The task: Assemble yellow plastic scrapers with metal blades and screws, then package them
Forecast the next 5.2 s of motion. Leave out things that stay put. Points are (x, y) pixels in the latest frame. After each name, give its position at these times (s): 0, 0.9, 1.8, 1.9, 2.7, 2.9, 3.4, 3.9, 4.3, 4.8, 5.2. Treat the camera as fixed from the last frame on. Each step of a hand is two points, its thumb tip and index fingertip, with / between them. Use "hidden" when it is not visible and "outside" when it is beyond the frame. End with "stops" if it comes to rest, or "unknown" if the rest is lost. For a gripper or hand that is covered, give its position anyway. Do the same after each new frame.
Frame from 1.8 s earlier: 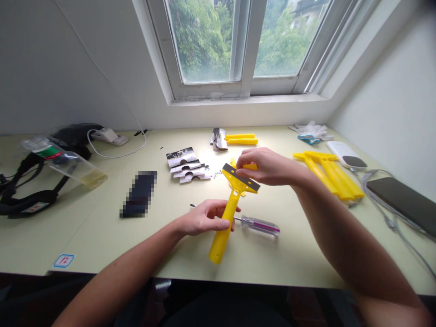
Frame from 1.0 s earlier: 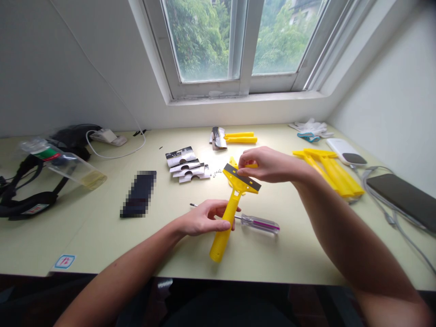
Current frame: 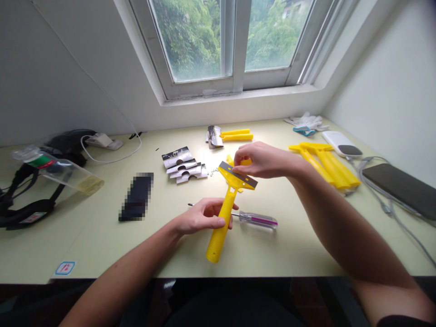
yellow plastic scraper handle: (224, 217) (221, 204) (221, 206) (221, 206) (220, 207) (214, 202) (197, 213) (187, 203) (189, 202) (190, 204) (187, 202)
metal scraper blade: (238, 174) (225, 166) hidden hidden (222, 161) (219, 164) (205, 174) (192, 165) (191, 164) (195, 167) (191, 165)
yellow plastic clamp plate: hidden (225, 157) (224, 168) (226, 168) (225, 168) (221, 171) (208, 182) (190, 171) (190, 170) (194, 173) (190, 171)
left hand: (226, 223)/(238, 211) (224, 210)/(232, 198) (225, 214)/(233, 200) (224, 213)/(233, 200) (223, 215)/(232, 200) (220, 199)/(226, 192) (211, 187)/(208, 187) (195, 173)/(192, 175) (193, 172)/(191, 175) (197, 173)/(196, 176) (194, 171)/(191, 174)
right hand: (235, 169)/(241, 172) (235, 156)/(230, 156) (229, 167)/(225, 161) (229, 168)/(223, 161) (230, 169)/(219, 159) (225, 173)/(223, 171) (214, 177)/(215, 181) (259, 159)/(255, 161) (218, 168)/(219, 169) (222, 167)/(222, 171) (218, 168)/(218, 170)

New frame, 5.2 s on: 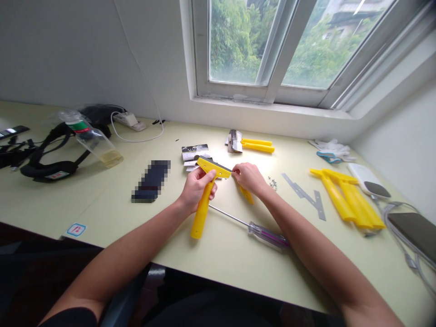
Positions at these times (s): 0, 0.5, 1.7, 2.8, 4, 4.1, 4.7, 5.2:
yellow plastic scraper handle: (204, 199) (208, 209) (224, 184) (209, 203) stops
metal scraper blade: (216, 163) (221, 168) (236, 174) (226, 165) stops
yellow plastic clamp plate: (213, 169) (224, 179) (232, 178) (224, 171) stops
left hand: (218, 170)/(213, 173) (231, 184)/(226, 183) (224, 191)/(233, 178) (226, 184)/(226, 175) (227, 186)/(226, 177) stops
right hand: (234, 173)/(233, 175) (227, 172)/(227, 175) (254, 163)/(247, 161) (248, 172)/(245, 174) (244, 174)/(243, 174) (240, 176)/(238, 178) (236, 178)/(234, 179) (235, 181)/(232, 182)

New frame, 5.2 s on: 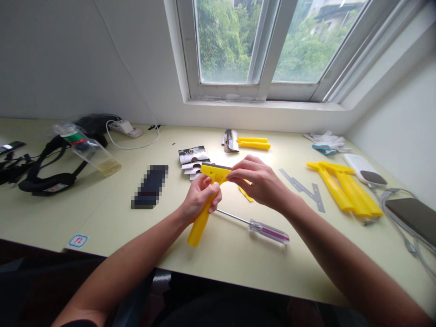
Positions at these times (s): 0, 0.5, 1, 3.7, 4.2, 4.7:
metal scraper blade: (219, 166) (218, 166) (220, 168) (214, 166) (214, 167) (207, 165)
yellow plastic clamp plate: (217, 173) (218, 172) (219, 174) (212, 173) (213, 173) (206, 171)
clear and purple handled screwdriver: (257, 226) (257, 226) (257, 226) hidden hidden (269, 157)
left hand: (222, 185)/(222, 179) (222, 186)/(223, 177) (223, 188)/(224, 179) (216, 182)/(214, 175) (218, 183)/(214, 176) (215, 179)/(207, 174)

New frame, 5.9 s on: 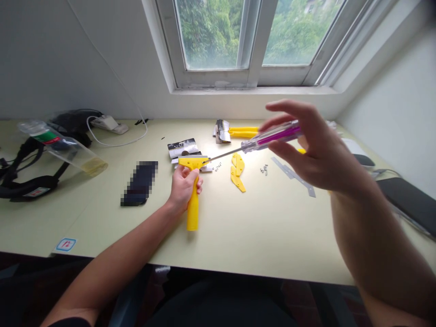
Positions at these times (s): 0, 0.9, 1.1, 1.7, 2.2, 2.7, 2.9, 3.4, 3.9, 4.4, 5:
yellow plastic scraper handle: (193, 193) (193, 193) (193, 193) (194, 191) (194, 192) (183, 177) (191, 179) (194, 189) (197, 191) (198, 192) (197, 200)
metal scraper blade: (194, 156) (194, 156) (194, 157) (194, 156) (196, 154) (179, 136) (189, 141) (200, 151) (204, 153) (205, 154) (205, 161)
yellow plastic clamp plate: (193, 163) (193, 163) (193, 164) (193, 162) (195, 161) (179, 143) hidden hidden hidden hidden hidden
clear and purple handled screwdriver: (255, 144) (254, 143) (254, 145) (257, 140) (273, 137) (221, 193) (219, 201) stops
left hand: (203, 171)/(196, 166) (203, 171)/(195, 167) (204, 172)/(196, 168) (202, 171)/(195, 166) (204, 169)/(195, 163) (180, 155)/(176, 148) (191, 159)/(186, 156) (203, 165)/(201, 161) (208, 169)/(205, 164) (213, 173)/(209, 168) (213, 174)/(209, 175)
right hand: (268, 144)/(269, 110) (265, 143)/(268, 111) (263, 147)/(273, 103) (264, 145)/(266, 122) (290, 136)/(288, 125) (231, 198)/(225, 191) (225, 202)/(228, 200) (224, 163)/(222, 167) (224, 157)/(224, 160) (218, 165)/(218, 164) (213, 176)/(212, 169)

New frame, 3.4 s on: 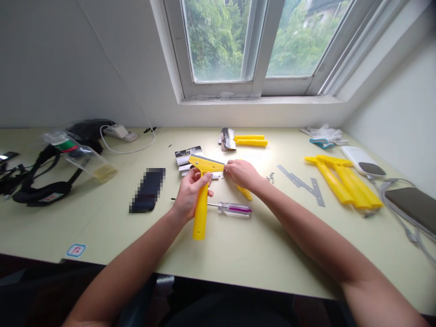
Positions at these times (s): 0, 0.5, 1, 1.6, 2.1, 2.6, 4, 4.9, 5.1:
yellow plastic scraper handle: (202, 197) (205, 199) (206, 200) (205, 208) (210, 192) (206, 195) (210, 197) (213, 201) (212, 200)
metal scraper blade: (208, 160) (212, 162) (213, 163) (212, 170) (221, 163) (221, 161) (225, 162) stops
left hand: (212, 174)/(208, 169) (216, 178)/(212, 172) (221, 182)/(216, 177) (221, 182)/(216, 183) (224, 190)/(212, 163) (219, 183)/(219, 166) (219, 182)/(217, 166) (224, 187)/(223, 169) (223, 187)/(223, 168)
right hand: (230, 171)/(227, 175) (230, 165)/(230, 168) (225, 173)/(225, 172) (221, 185)/(219, 178) (225, 175)/(224, 164) (277, 171)/(272, 172) (247, 174)/(248, 173) (227, 171)/(230, 172) (226, 170)/(230, 171)

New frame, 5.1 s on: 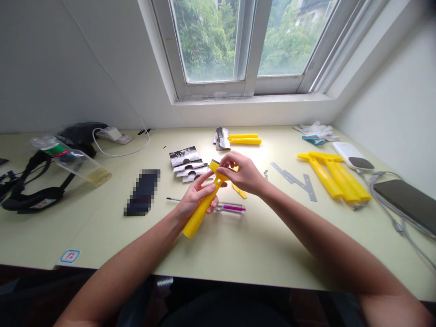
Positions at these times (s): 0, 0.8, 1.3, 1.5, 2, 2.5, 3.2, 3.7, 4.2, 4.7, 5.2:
yellow plastic scraper handle: (206, 200) (191, 186) (199, 193) (201, 195) (201, 196) (200, 196) (199, 196) (196, 191) stops
metal scraper blade: (217, 163) (201, 153) (209, 159) (214, 161) (216, 162) (215, 161) (214, 161) (207, 160) stops
yellow plastic clamp plate: (218, 170) (199, 157) (208, 164) (213, 166) (214, 168) (214, 167) (213, 167) (205, 165) stops
clear and purple handled screwdriver: (220, 207) (228, 192) (291, 135) (283, 138) (274, 142) (275, 142) (277, 137) (250, 141) (261, 139) (260, 145) (254, 142)
small metal screw: hidden (199, 157) (208, 163) (212, 164) (212, 166) (211, 166) (211, 164) (203, 162) stops
left hand: (216, 186)/(217, 168) (198, 171)/(193, 155) (206, 178)/(204, 161) (209, 179)/(207, 162) (210, 181)/(208, 164) (210, 181)/(208, 163) (209, 180)/(207, 163) (204, 176)/(201, 163) stops
right hand: (219, 170)/(223, 170) (242, 195)/(238, 194) (365, 90)/(324, 99) (340, 99)/(313, 102) (321, 107)/(310, 114) (340, 106)/(313, 113) (311, 107)/(304, 113) (265, 143)/(268, 121) (276, 133)/(284, 100) (272, 136)/(278, 106) (267, 143)/(273, 115)

